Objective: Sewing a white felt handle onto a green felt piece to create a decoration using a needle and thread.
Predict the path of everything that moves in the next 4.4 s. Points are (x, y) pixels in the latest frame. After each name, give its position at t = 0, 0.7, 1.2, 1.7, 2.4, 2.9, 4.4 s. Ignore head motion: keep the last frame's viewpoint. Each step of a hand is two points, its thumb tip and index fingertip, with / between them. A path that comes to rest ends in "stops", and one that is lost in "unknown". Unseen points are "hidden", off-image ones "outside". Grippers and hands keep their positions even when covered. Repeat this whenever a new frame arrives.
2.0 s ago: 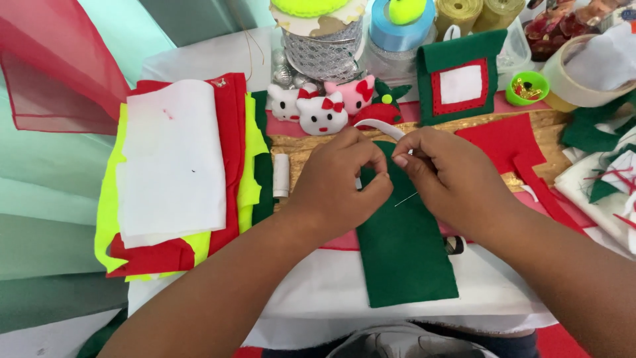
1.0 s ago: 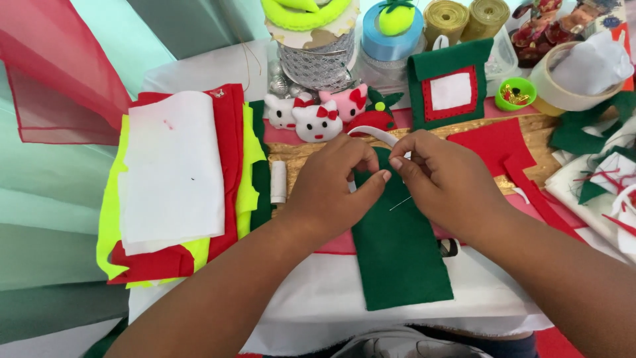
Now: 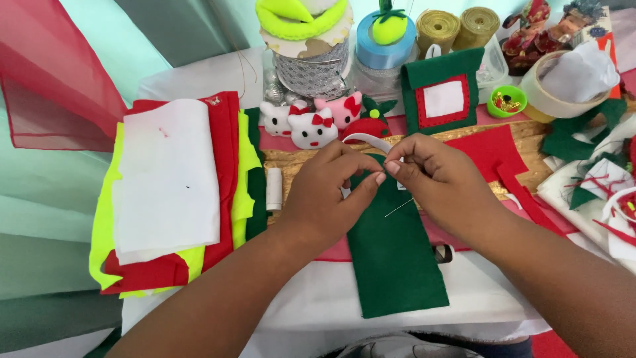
thin dark thread: (384, 166) (389, 157) (392, 152) (396, 150) (396, 153) (387, 158) (377, 165)
left hand: (380, 177)/(382, 171) (371, 167)/(374, 166) (366, 168)/(368, 171) (365, 172)/(368, 175) (367, 176)/(371, 178) (367, 171)/(369, 176) (371, 160)/(377, 192)
right hand: (390, 163)/(386, 169) (401, 147)/(399, 155) (410, 141)/(409, 147) (420, 133)/(419, 140) (424, 131)/(422, 139) (405, 147)/(404, 126) (389, 175)/(385, 167)

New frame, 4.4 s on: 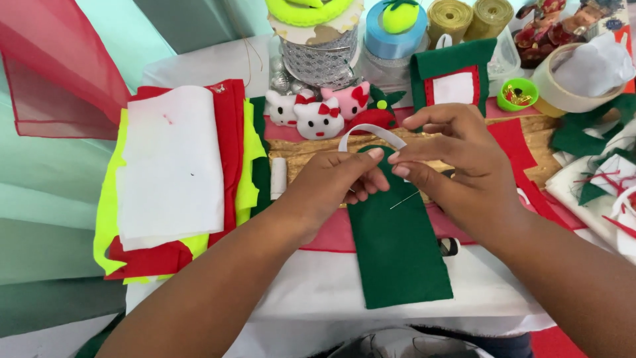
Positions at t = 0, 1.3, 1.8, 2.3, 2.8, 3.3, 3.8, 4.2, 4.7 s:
thin dark thread: (386, 159) (391, 160) (389, 156) (389, 155) (392, 162) (384, 171) (384, 173) (392, 164) (404, 154)
left hand: (380, 154)/(385, 186) (385, 161)/(387, 164) (385, 160)/(386, 164) (377, 155)/(380, 152) (384, 166)/(388, 156) (379, 171)/(376, 168) (374, 175)/(375, 184) (372, 179)/(372, 185) (373, 185)/(372, 190)
right hand: (399, 168)/(395, 161) (394, 160)/(406, 155) (398, 161)/(391, 157) (403, 158)/(396, 163) (398, 161)/(394, 167) (394, 171)/(388, 172) (396, 170)/(391, 171) (404, 155)/(402, 160) (414, 141)/(412, 147)

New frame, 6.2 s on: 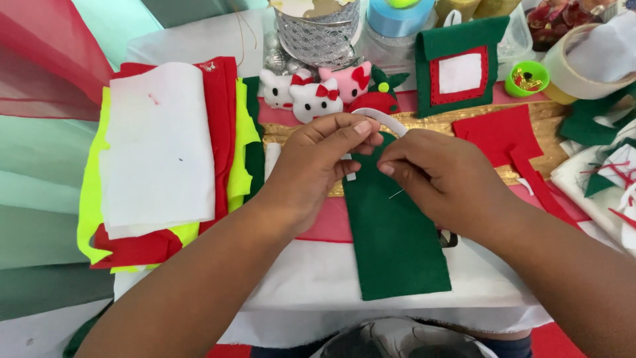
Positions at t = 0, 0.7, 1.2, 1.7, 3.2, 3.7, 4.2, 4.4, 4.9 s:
thin dark thread: (378, 149) (392, 150) (394, 145) (393, 147) (384, 150) (385, 148) (383, 151) (387, 145) (388, 155)
left hand: (367, 127)/(379, 127) (389, 157)/(389, 155) (384, 144)/(386, 145) (385, 147)/(386, 149) (378, 146)/(386, 124) (380, 141)/(381, 121) (377, 141)/(388, 125) (380, 141)/(390, 126) (382, 145)/(394, 131)
right hand: (391, 167)/(382, 166) (409, 142)/(395, 141) (399, 146)/(396, 132) (394, 151)/(394, 140) (388, 154)/(384, 143) (389, 156)/(385, 159) (397, 143)/(392, 142) (390, 149)/(380, 143) (386, 163)/(376, 154)

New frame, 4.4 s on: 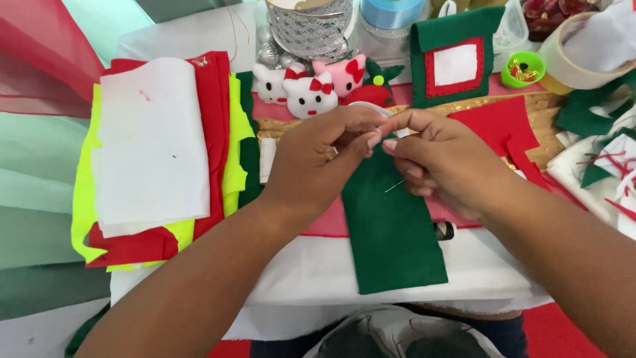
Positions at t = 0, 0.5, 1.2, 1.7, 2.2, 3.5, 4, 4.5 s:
black-handled scissors: (445, 181) (445, 181) (445, 181) (445, 181) (445, 181) (445, 181) (446, 181) (530, 209)
thin dark thread: (382, 140) (383, 150) (381, 146) (382, 133) (379, 138) (438, 135) (447, 132) (444, 141)
left hand: (374, 136)/(385, 121) (376, 141)/(388, 126) (369, 132)/(373, 106) (358, 123)/(357, 96) (357, 123)/(358, 95) (391, 176)/(410, 158) (377, 154)/(390, 133) (383, 172)/(401, 120)
right hand: (385, 144)/(375, 138) (382, 158)/(371, 150) (389, 151)/(387, 154) (403, 141)/(400, 144) (400, 148)/(395, 156) (467, 82)/(466, 63) (455, 196)/(457, 169) (528, 246)/(524, 187)

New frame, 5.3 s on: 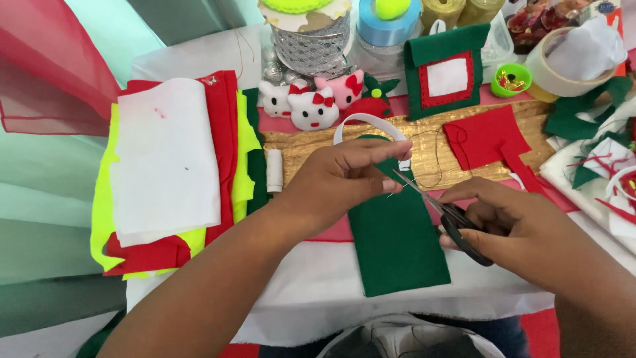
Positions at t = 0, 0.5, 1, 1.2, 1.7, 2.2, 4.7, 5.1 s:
black-handled scissors: (447, 214) (446, 213) (445, 215) (444, 215) (445, 214) (451, 213) (493, 202) (493, 202)
left hand: (393, 185)/(408, 148) (390, 183)/(408, 146) (391, 187)/(409, 149) (392, 186)/(409, 148) (393, 188)/(410, 148) (386, 184)/(407, 152) (325, 154)/(323, 153) (336, 160)/(327, 178)
right hand: (455, 234)/(438, 204) (457, 235)/(439, 205) (456, 234)/(436, 204) (459, 234)/(440, 205) (453, 234)/(435, 204) (466, 231)/(443, 200) (601, 199)/(601, 183) (467, 153)/(473, 171)

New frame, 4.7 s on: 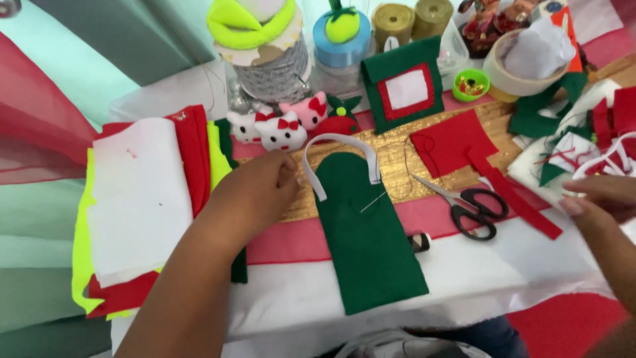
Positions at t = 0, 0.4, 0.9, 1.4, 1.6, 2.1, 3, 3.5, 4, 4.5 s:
green felt piece: (368, 237) (368, 237) (368, 237) (368, 237) (368, 237) (354, 197) (353, 194) (355, 192) (350, 190) (354, 184)
white felt handle strip: (338, 137) (338, 137) (345, 132) (346, 130) (350, 125) (338, 87) (340, 82) (339, 88) (336, 91) (338, 84)
sewing needle: (374, 202) (374, 202) (369, 214) (398, 121) (414, 69) hidden hidden hidden hidden hidden
left hand: (293, 181)/(294, 179) (304, 186)/(296, 205) (322, 187)/(311, 196) (327, 178)/(313, 190) (329, 175)/(318, 187) (311, 151)/(317, 148) (318, 165)/(326, 142) (314, 154)/(310, 171) (307, 151)/(294, 177) (307, 162)/(326, 140)
right hand: (567, 200)/(567, 184) (427, 167)/(438, 184) (376, 207)/(376, 203) (409, 120)/(407, 123) (419, 83)/(406, 66) (374, 145)/(369, 145) (378, 143)/(386, 151) (379, 140)/(385, 149) (379, 143)/(379, 146) (383, 133)/(390, 145)

